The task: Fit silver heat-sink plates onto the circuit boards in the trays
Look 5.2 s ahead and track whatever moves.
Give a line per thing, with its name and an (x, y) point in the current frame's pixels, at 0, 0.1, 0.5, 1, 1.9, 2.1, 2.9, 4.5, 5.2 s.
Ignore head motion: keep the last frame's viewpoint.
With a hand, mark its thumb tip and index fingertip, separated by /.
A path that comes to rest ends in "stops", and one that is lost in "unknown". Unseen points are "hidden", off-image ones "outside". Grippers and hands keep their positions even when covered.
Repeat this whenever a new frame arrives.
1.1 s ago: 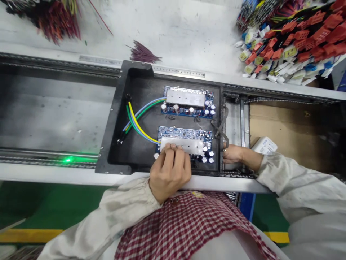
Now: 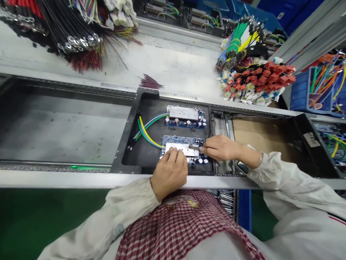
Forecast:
black tray with two circuit boards: (167, 134) (167, 134) (167, 134) (167, 134) (159, 136) (120, 135) (18, 126) hidden hidden
black tray with two circuit boards: (330, 144) (330, 144) (330, 144) (330, 144) (330, 144) hidden hidden outside (282, 141)
left hand: (182, 165)/(183, 154) (177, 163)/(182, 152) (171, 120)/(176, 121) (157, 117)/(173, 116) (120, 131)/(115, 112) (83, 130)/(78, 118) outside unknown
right hand: (205, 151)/(205, 152) (209, 144)/(206, 141) (206, 140)/(207, 141) (209, 124)/(211, 128) (200, 146)/(206, 151) (159, 144)/(173, 147) (79, 139)/(89, 141) (320, 160)/(334, 163) (256, 160)/(257, 163)

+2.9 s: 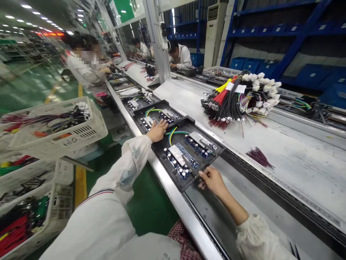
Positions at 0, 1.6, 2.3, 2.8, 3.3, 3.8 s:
yellow, green and blue board wires: hidden hidden hidden outside (299, 237) (284, 226)

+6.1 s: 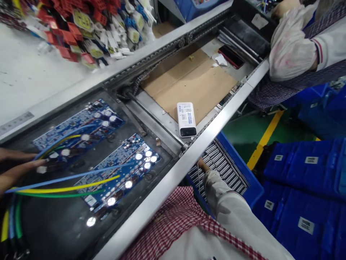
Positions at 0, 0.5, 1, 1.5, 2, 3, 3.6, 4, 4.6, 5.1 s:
silver heat-sink plate: hidden hidden hidden outside (8, 154) (14, 157) (37, 147) (31, 149) (31, 148) (28, 150)

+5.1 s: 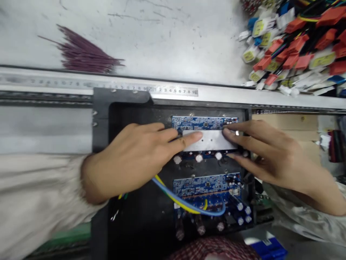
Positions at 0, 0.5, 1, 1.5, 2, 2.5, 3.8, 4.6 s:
yellow, green and blue board wires: (125, 195) (125, 194) (123, 194) (125, 194) (124, 194) (125, 194) (134, 196) (130, 190)
right hand: (233, 153)/(222, 134) (226, 151)/(208, 138) (225, 152)/(206, 142) (224, 153)/(209, 142) (224, 153)/(207, 143) (226, 152)/(209, 141) (236, 130)/(227, 132) (224, 154)/(212, 133)

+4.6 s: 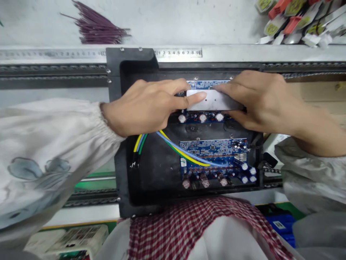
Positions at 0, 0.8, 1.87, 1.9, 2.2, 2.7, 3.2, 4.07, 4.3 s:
left hand: (168, 102)/(203, 97) (163, 103)/(203, 95) (164, 103)/(204, 97) (164, 104)/(204, 97) (164, 105)/(202, 98) (163, 102)/(203, 98) (164, 100)/(201, 96) (167, 112)/(201, 97) (183, 108)/(200, 98)
right hand: (228, 110)/(216, 91) (227, 108)/(212, 87) (226, 105)/(210, 87) (225, 105)/(209, 88) (225, 104)/(210, 89) (227, 105)/(213, 85) (259, 92)/(249, 78) (248, 87)/(236, 83) (246, 109)/(224, 93)

